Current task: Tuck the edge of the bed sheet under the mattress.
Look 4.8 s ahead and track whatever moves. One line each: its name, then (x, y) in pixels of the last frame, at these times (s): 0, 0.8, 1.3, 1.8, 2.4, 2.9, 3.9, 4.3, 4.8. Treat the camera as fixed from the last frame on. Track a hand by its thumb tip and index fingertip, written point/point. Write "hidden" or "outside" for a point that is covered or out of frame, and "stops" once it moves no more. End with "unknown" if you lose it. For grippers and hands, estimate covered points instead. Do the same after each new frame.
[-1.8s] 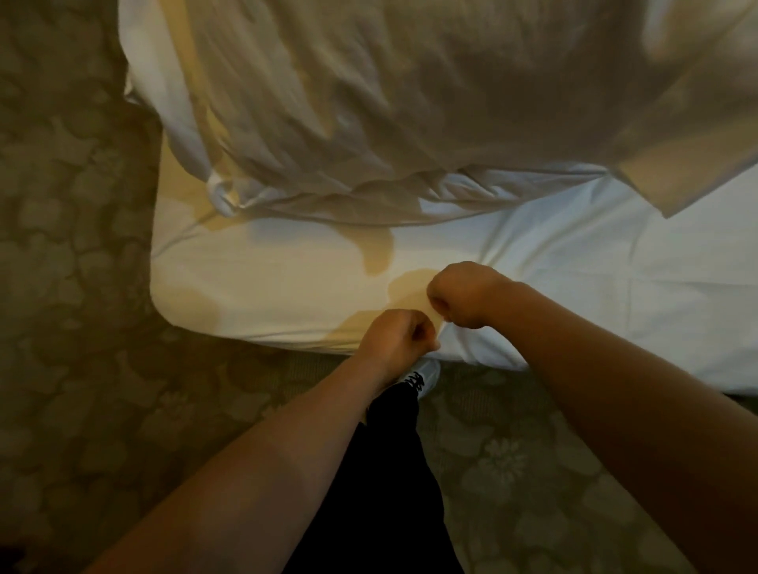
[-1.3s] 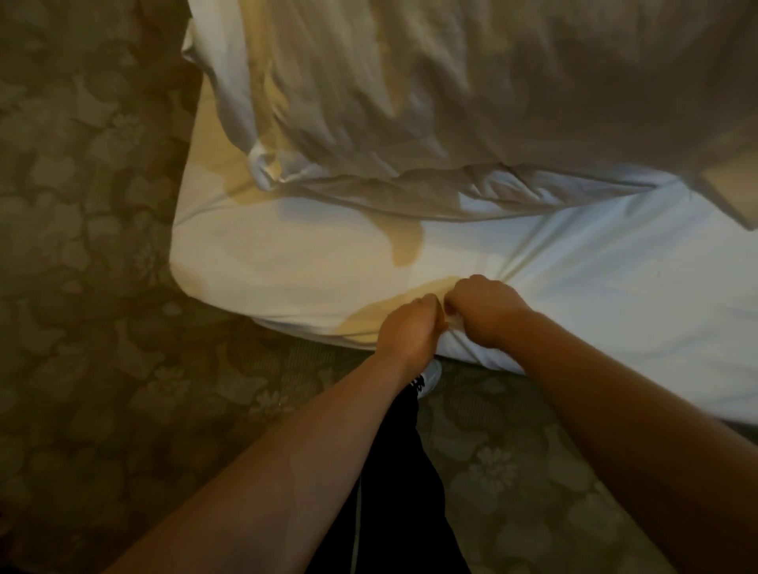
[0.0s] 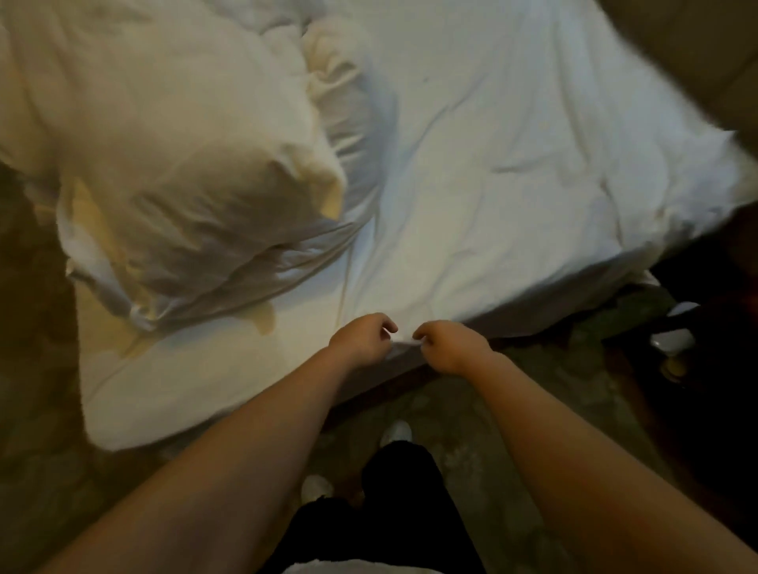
white bed sheet: (450, 201) (407, 144) (407, 144) (407, 144) (655, 93) (699, 71) (714, 98) (704, 93) (699, 81)
left hand: (392, 341)/(397, 328) (749, 255)/(740, 244) outside outside (737, 146)/(733, 152) outside outside outside outside
right hand: (424, 344)/(412, 332) outside outside outside (747, 146)/(736, 148) outside outside outside outside/(756, 141)

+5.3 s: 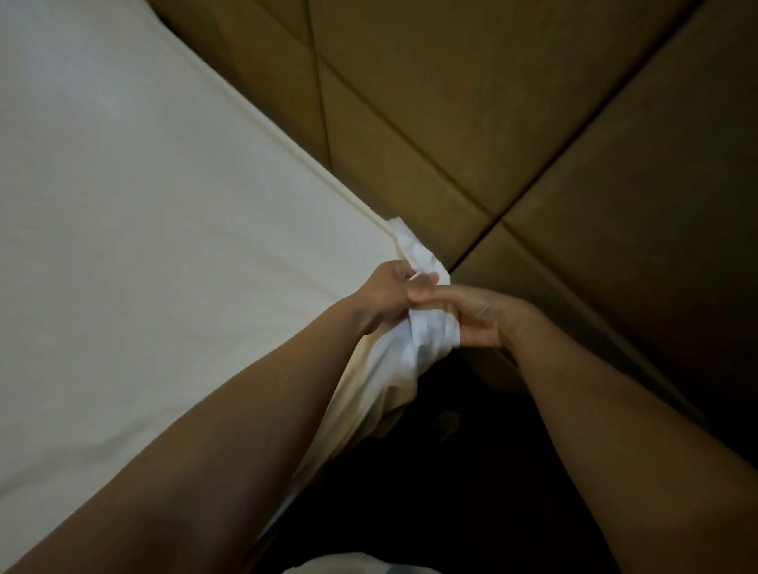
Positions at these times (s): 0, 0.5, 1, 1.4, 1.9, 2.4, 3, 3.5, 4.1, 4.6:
white bed sheet: (166, 237) (265, 256) (292, 274) (323, 287) (320, 275) (267, 248) (242, 226) (240, 224) (237, 202) (222, 171)
left hand: (436, 278)/(418, 297) (504, 324)/(509, 338) (455, 349)/(468, 321) (446, 345)/(458, 320) (438, 335)/(441, 325) (375, 278)/(379, 273) (366, 229)/(363, 234) (371, 228)/(365, 236) (373, 235)/(368, 240) (337, 210)/(341, 216)
right hand: (402, 305)/(401, 316) (535, 372)/(526, 365) (528, 363)/(529, 363) (505, 362)/(501, 361) (464, 363)/(472, 362) (405, 289)/(396, 274) (372, 248)/(371, 252) (369, 246)/(372, 256) (371, 235)/(382, 240) (351, 230)/(351, 224)

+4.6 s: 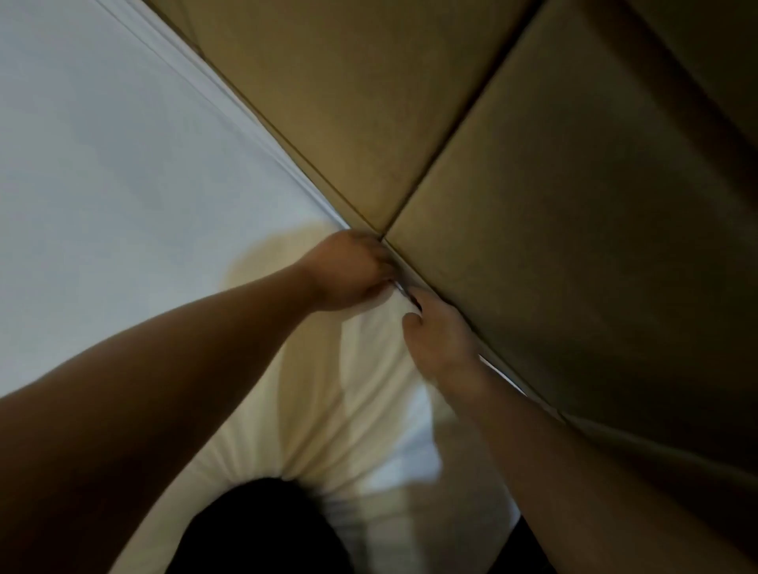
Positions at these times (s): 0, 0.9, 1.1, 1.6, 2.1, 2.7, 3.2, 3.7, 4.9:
white bed sheet: (166, 213) outside outside outside outside outside outside outside outside
left hand: (389, 282)/(385, 279) (233, 96)/(225, 113) (228, 87)/(228, 109) (171, 53)/(154, 37) (181, 46)/(185, 66) outside outside outside (226, 106)/(230, 123)
right hand: (413, 315)/(404, 294) (222, 114)/(230, 132) (224, 114)/(233, 129) (205, 113)/(185, 98) (194, 83)/(189, 57) outside outside/(109, 13) outside (253, 155)/(245, 120)

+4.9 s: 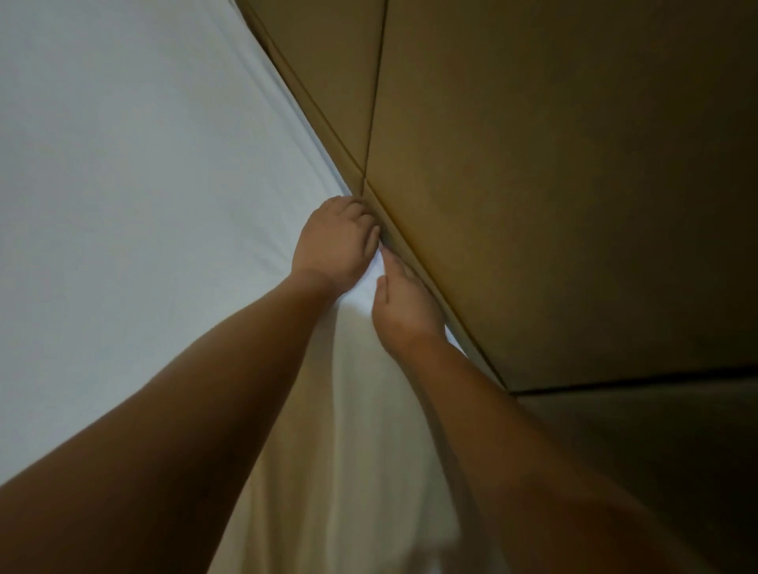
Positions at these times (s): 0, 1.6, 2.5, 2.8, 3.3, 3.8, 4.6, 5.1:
white bed sheet: (166, 225) outside outside outside outside outside hidden hidden
left hand: (373, 228)/(367, 239) outside outside outside outside outside unknown
right hand: (383, 276)/(383, 241) outside outside outside outside outside unknown

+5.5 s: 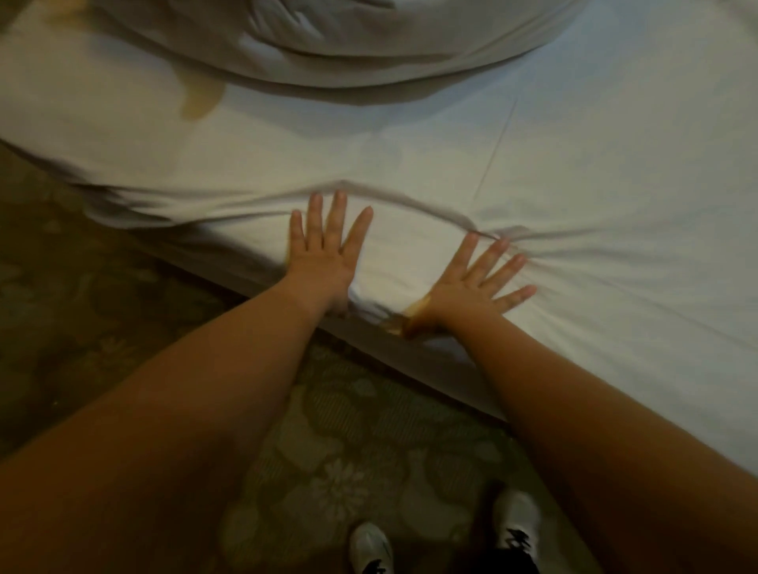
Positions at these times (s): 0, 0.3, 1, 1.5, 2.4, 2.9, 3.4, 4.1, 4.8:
white bed sheet: (438, 189) (427, 194) (420, 211) (425, 207) (347, 286) (298, 277) (304, 252) (293, 254) (272, 282)
left hand: (360, 309)/(359, 203) (359, 310)/(353, 205) (346, 306)/(351, 208) (350, 308)/(355, 213) (307, 310)/(332, 271) (228, 292)/(212, 244) (271, 280)/(241, 248) (254, 270)/(248, 255) (239, 304)/(240, 301)
right hand: (391, 334)/(479, 237) (401, 321)/(483, 243) (433, 291)/(487, 244) (431, 286)/(480, 242) (328, 322)/(372, 286) (252, 296)/(247, 258) (282, 294)/(273, 273) (277, 278)/(283, 275) (265, 310)/(272, 304)

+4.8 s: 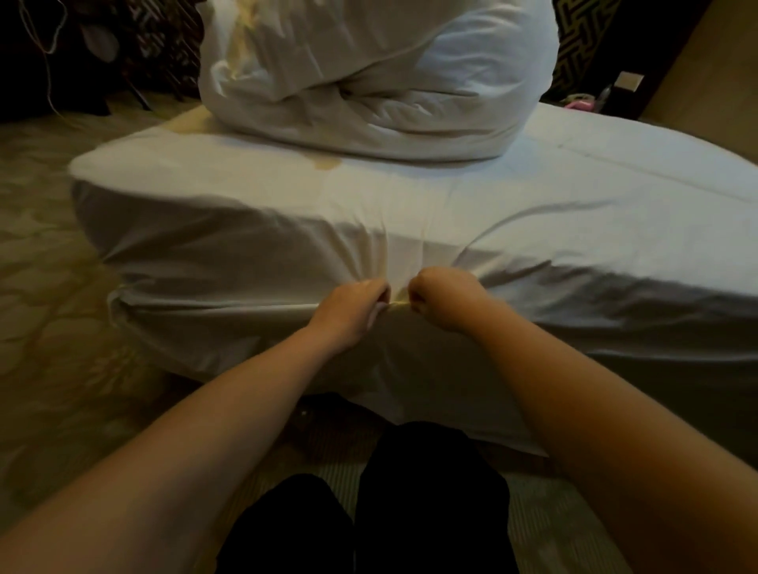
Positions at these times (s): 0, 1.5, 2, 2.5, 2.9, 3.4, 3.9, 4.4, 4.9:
white bed sheet: (426, 260) (337, 250) (309, 246) (308, 242) (293, 237) (256, 234) (261, 233) (256, 219) (256, 223)
left hand: (386, 300)/(385, 299) (253, 328)/(251, 322) (250, 313)/(260, 303) (189, 330)/(202, 321) (173, 314)/(171, 294) (170, 292)/(176, 291) (167, 294)/(176, 294) (158, 298)/(160, 302) (129, 290)/(121, 295)
right hand: (415, 297)/(414, 298) (279, 343)/(284, 320) (263, 343)/(264, 316) (233, 331)/(244, 332) (184, 338)/(183, 316) (171, 338)/(175, 305) (171, 328)/(174, 313) (181, 336)/(174, 305) (179, 340)/(173, 304)

